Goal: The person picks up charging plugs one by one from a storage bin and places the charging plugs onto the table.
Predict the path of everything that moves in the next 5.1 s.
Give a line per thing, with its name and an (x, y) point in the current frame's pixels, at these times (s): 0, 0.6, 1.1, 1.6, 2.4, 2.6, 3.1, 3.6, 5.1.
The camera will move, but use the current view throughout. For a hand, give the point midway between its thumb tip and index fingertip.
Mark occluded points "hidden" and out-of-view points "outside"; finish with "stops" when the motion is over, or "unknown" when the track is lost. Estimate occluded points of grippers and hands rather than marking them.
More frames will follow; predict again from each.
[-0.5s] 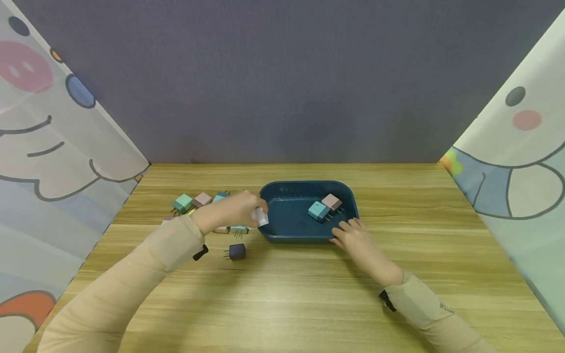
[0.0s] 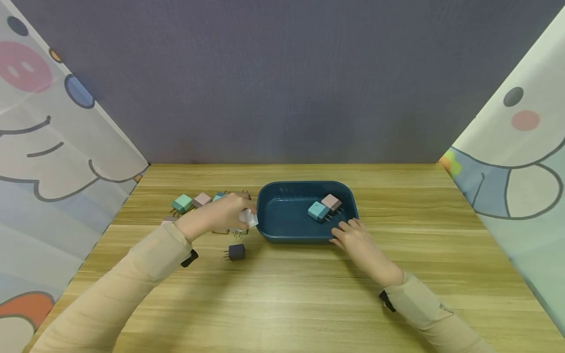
white charging plug: (249, 219) (235, 223) (228, 228) (223, 234) (216, 242) (215, 244) (213, 247) stops
left hand: (249, 224) (234, 228) (227, 234) (221, 239) (215, 246) (214, 248) (211, 250) (211, 250) (225, 231)

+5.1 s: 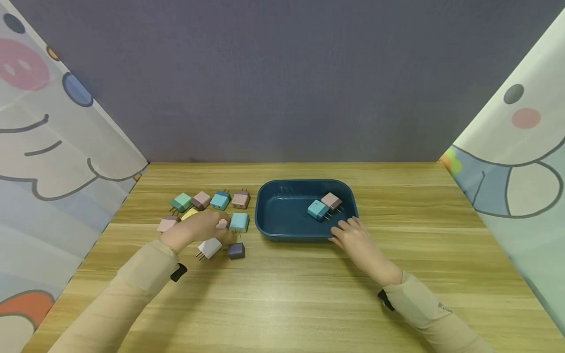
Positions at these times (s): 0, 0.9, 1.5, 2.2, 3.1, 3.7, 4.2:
left hand: (225, 230) (250, 214) (270, 203) (298, 195) (323, 191) (335, 189) (341, 196)

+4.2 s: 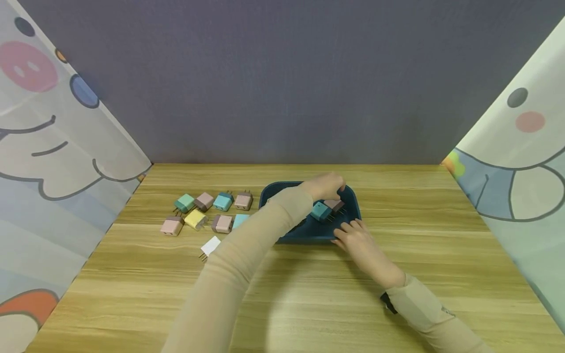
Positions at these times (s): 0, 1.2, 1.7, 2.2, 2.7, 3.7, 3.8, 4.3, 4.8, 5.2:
pink charging plug: (335, 204) hidden hidden hidden (333, 205) (327, 200) (326, 200) (320, 198) (311, 199) (302, 200)
left hand: (343, 198) (343, 210) (344, 211) (345, 208) (343, 205) (332, 203) (330, 202) (322, 201) (312, 203) (305, 203)

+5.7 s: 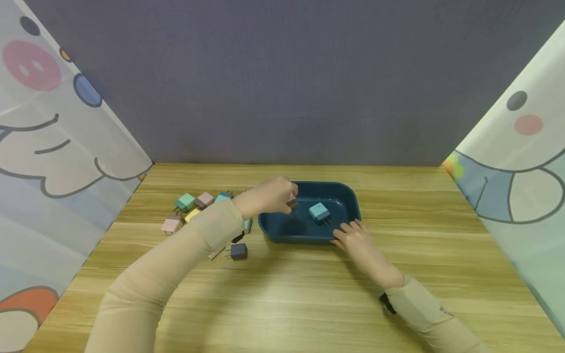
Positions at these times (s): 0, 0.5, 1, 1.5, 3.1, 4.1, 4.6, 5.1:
pink charging plug: (290, 202) (270, 205) (246, 209) (230, 213) (196, 231) (192, 235) (191, 236) (185, 235)
left hand: (292, 206) (270, 210) (246, 213) (226, 216) (189, 235) (185, 240) (185, 240) (187, 234)

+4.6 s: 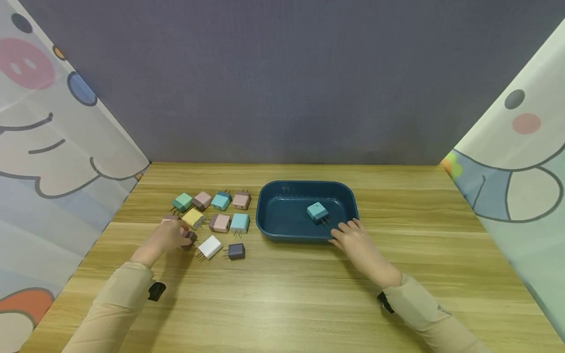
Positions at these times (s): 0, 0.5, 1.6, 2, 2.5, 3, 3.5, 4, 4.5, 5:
left hand: (182, 240) (185, 234) (274, 219) (297, 214) (316, 211) (326, 214) stops

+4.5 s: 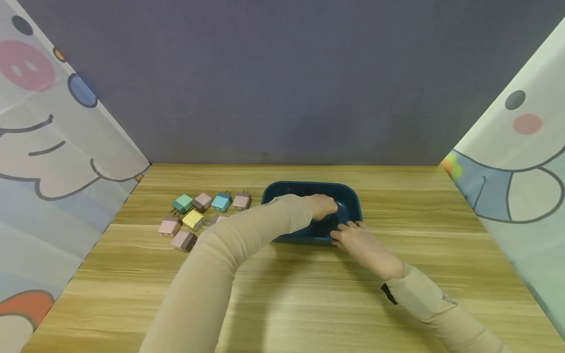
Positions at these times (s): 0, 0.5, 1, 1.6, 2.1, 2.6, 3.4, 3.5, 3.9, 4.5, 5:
light blue charging plug: hidden hidden hidden (316, 205) (310, 207) (297, 208) (273, 207) (271, 207) (260, 208) (238, 208) (223, 211)
left hand: (326, 220) (325, 217) (323, 214) (314, 211) (307, 213) (297, 210) (272, 210) (270, 210) (257, 211) (234, 210) (217, 214)

